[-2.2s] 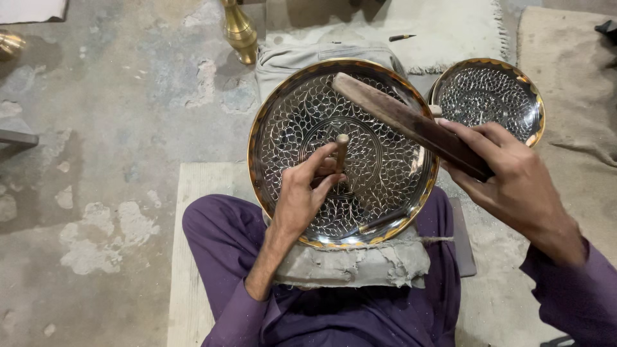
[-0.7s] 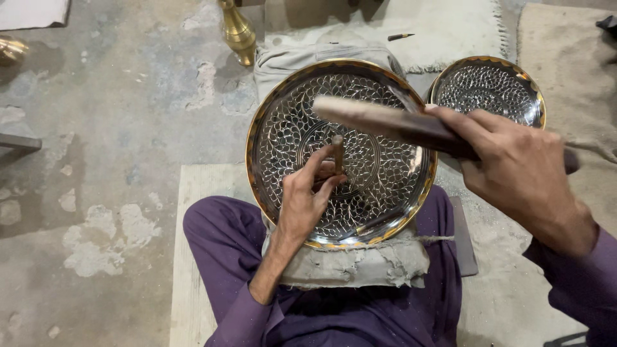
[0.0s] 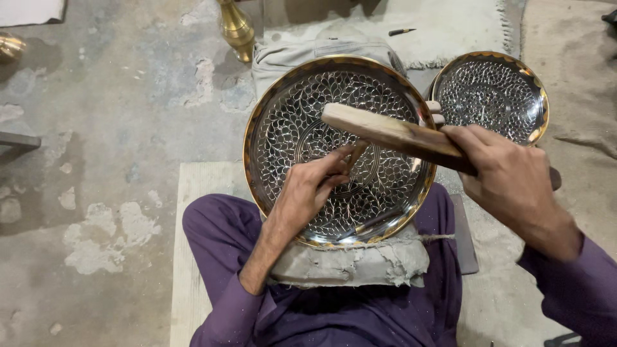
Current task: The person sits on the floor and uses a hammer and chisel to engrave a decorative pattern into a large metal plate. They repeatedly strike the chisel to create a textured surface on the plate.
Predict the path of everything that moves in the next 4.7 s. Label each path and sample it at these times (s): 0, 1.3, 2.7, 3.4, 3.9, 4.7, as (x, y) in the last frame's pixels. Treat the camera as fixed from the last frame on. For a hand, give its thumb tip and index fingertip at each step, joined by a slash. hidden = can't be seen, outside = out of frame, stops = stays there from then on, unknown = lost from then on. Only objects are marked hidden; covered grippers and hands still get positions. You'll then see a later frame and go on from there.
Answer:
long wooden mallet stick: (429, 145) (462, 82) (411, 115) (372, 100) (360, 108) (430, 147)
wooden-handled chisel: (353, 159) (310, 158) (339, 154) (322, 155) (317, 159) (337, 161)
left hand: (343, 180)/(352, 145) (319, 180)/(308, 145) (336, 175)/(334, 143) (331, 176)/(314, 145) (330, 177)/(308, 147) (332, 180)/(331, 148)
right hand: (464, 162)/(452, 136) (431, 134)/(448, 113) (445, 157)/(437, 111) (429, 133)/(399, 79) (417, 133)/(389, 86) (457, 161)/(437, 128)

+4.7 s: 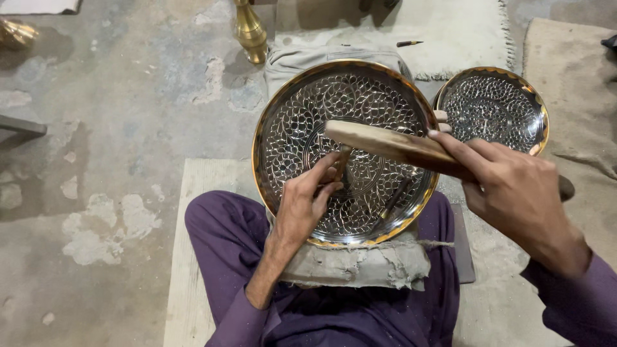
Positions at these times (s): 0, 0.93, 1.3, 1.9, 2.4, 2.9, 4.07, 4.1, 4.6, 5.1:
long wooden mallet stick: (434, 156) (449, 133) (422, 165) (482, 185) (460, 195) (451, 173) (431, 137) (413, 119) (433, 127) (444, 146)
wooden-handled chisel: (341, 165) (360, 165) (366, 170) (378, 187) (374, 182) (349, 156) (338, 158) (339, 158) (349, 158) (363, 165)
left hand: (335, 183)/(337, 152) (348, 184)/(359, 151) (353, 186)/(372, 157) (356, 198)/(383, 174) (351, 196)/(376, 167) (340, 178)/(345, 143) (341, 178)/(334, 146) (341, 178)/(335, 146) (342, 178)/(344, 144) (348, 185)/(367, 149)
right hand: (460, 171)/(441, 138) (451, 190)/(460, 147) (455, 195)/(455, 166) (446, 216)/(465, 196) (448, 215)/(457, 195) (460, 213)/(468, 179) (450, 161)/(444, 114) (452, 157)/(451, 107) (466, 175)/(468, 119) (462, 182)/(468, 136)

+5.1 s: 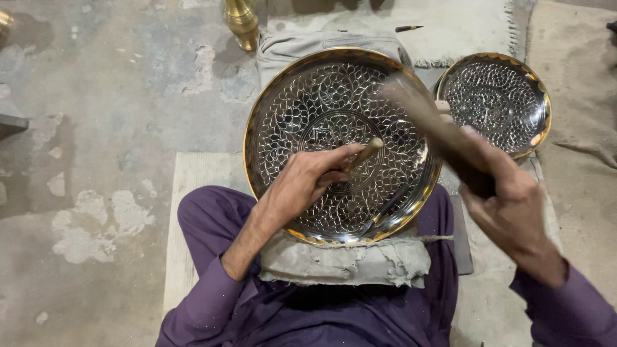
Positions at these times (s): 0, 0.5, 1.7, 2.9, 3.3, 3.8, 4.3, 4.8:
long wooden mallet stick: (443, 138) (440, 152) (450, 142) (431, 163) (434, 90) (384, 107) (369, 119) (369, 130)
wooden-handled chisel: (361, 158) (337, 149) (346, 148) (357, 160) (329, 146) (308, 159) (304, 162) (306, 165)
left hand: (345, 178)/(365, 142) (330, 168)/(334, 132) (336, 170)/(345, 132) (334, 180)/(361, 146) (329, 164)/(327, 135) (324, 170)/(300, 146) (322, 171)/(302, 156) (321, 174)/(303, 157)
right hand: (462, 175)/(469, 127) (460, 188)/(466, 151) (449, 197)/(468, 150) (448, 195)/(460, 154) (450, 145)/(455, 90) (416, 127)/(387, 78) (386, 122)/(353, 91) (410, 130)/(358, 98)

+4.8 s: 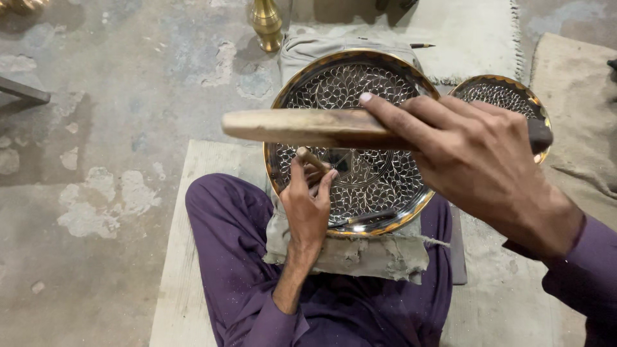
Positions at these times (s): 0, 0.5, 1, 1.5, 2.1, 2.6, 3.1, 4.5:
long wooden mallet stick: (381, 130) (401, 132) (425, 109) (450, 163) (474, 92) (436, 126) (430, 130) (433, 198)
wooden-handled chisel: (314, 162) (318, 162) (282, 163) (286, 145) (352, 153) (352, 154) (348, 153) (382, 186)
left hand: (329, 172)/(312, 154) (332, 175)/(312, 149) (304, 168)/(284, 149) (299, 166)/(281, 129) (352, 177)/(349, 142) (351, 175)/(349, 144) (349, 171)/(346, 141) (360, 190)/(392, 176)
right hand: (419, 133)/(374, 99) (419, 145)/(396, 106) (449, 157)/(460, 131) (425, 197)/(441, 156) (454, 145)/(482, 110) (465, 172)/(469, 120) (438, 153)/(432, 105) (454, 218)/(458, 203)

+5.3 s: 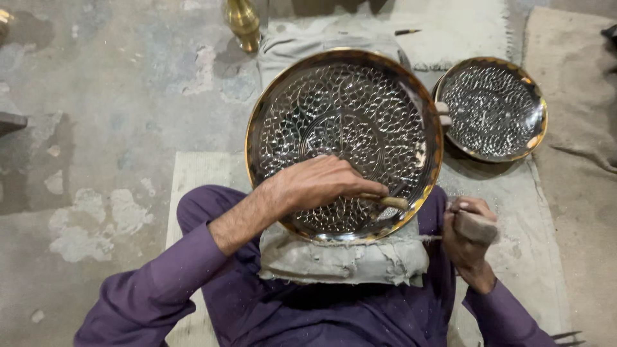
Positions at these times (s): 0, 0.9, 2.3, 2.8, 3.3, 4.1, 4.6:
long wooden mallet stick: (472, 227) (456, 215) (444, 146) (529, 179) (453, 115) (418, 103) (377, 80)
wooden-handled chisel: (384, 200) (381, 200) (308, 146) (322, 127) (349, 130) (351, 132) (332, 132)
left hand: (354, 185)/(393, 185) (350, 182)/(388, 183) (311, 160)/(304, 131) (330, 153)/(315, 113) (342, 150)/(350, 116) (342, 151)/(351, 121) (338, 150)/(327, 117)
right hand: (452, 207)/(470, 201) (445, 210)/(457, 201) (425, 181)/(437, 147) (451, 205)/(474, 190) (442, 192)/(460, 151) (459, 146)/(465, 96) (429, 123)/(414, 65)

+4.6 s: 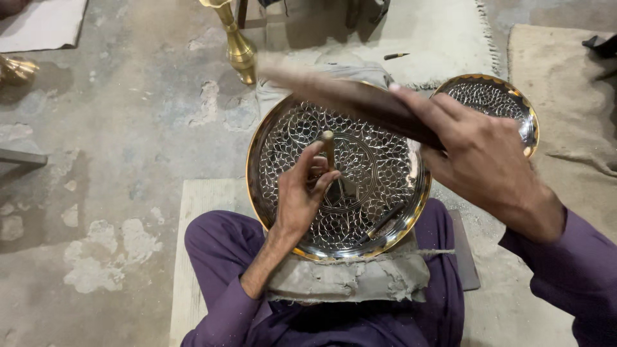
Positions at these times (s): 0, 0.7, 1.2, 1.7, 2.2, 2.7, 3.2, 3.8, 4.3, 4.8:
long wooden mallet stick: (366, 104) (387, 119) (415, 107) (416, 133) (424, 163) (430, 203) (461, 169) (442, 128) (420, 128) (416, 126)
wooden-handled chisel: (330, 154) (336, 153) (344, 154) (357, 156) (368, 163) (379, 190) (349, 154) (352, 156) (358, 158) (357, 159)
left hand: (337, 171)/(324, 140) (340, 172)/(332, 136) (341, 173)/(341, 141) (345, 174)/(355, 143) (343, 178)/(373, 149) (356, 184)/(383, 179) (344, 176)/(350, 143) (341, 177)/(348, 143) stops
right hand: (419, 141)/(398, 89) (438, 151)/(428, 105) (448, 159)/(439, 108) (448, 173)/(439, 134) (461, 208)/(462, 174) (451, 219)/(456, 207) (461, 214)/(472, 185) (464, 184)/(474, 136) (453, 170)/(456, 122) (442, 166)/(446, 118)

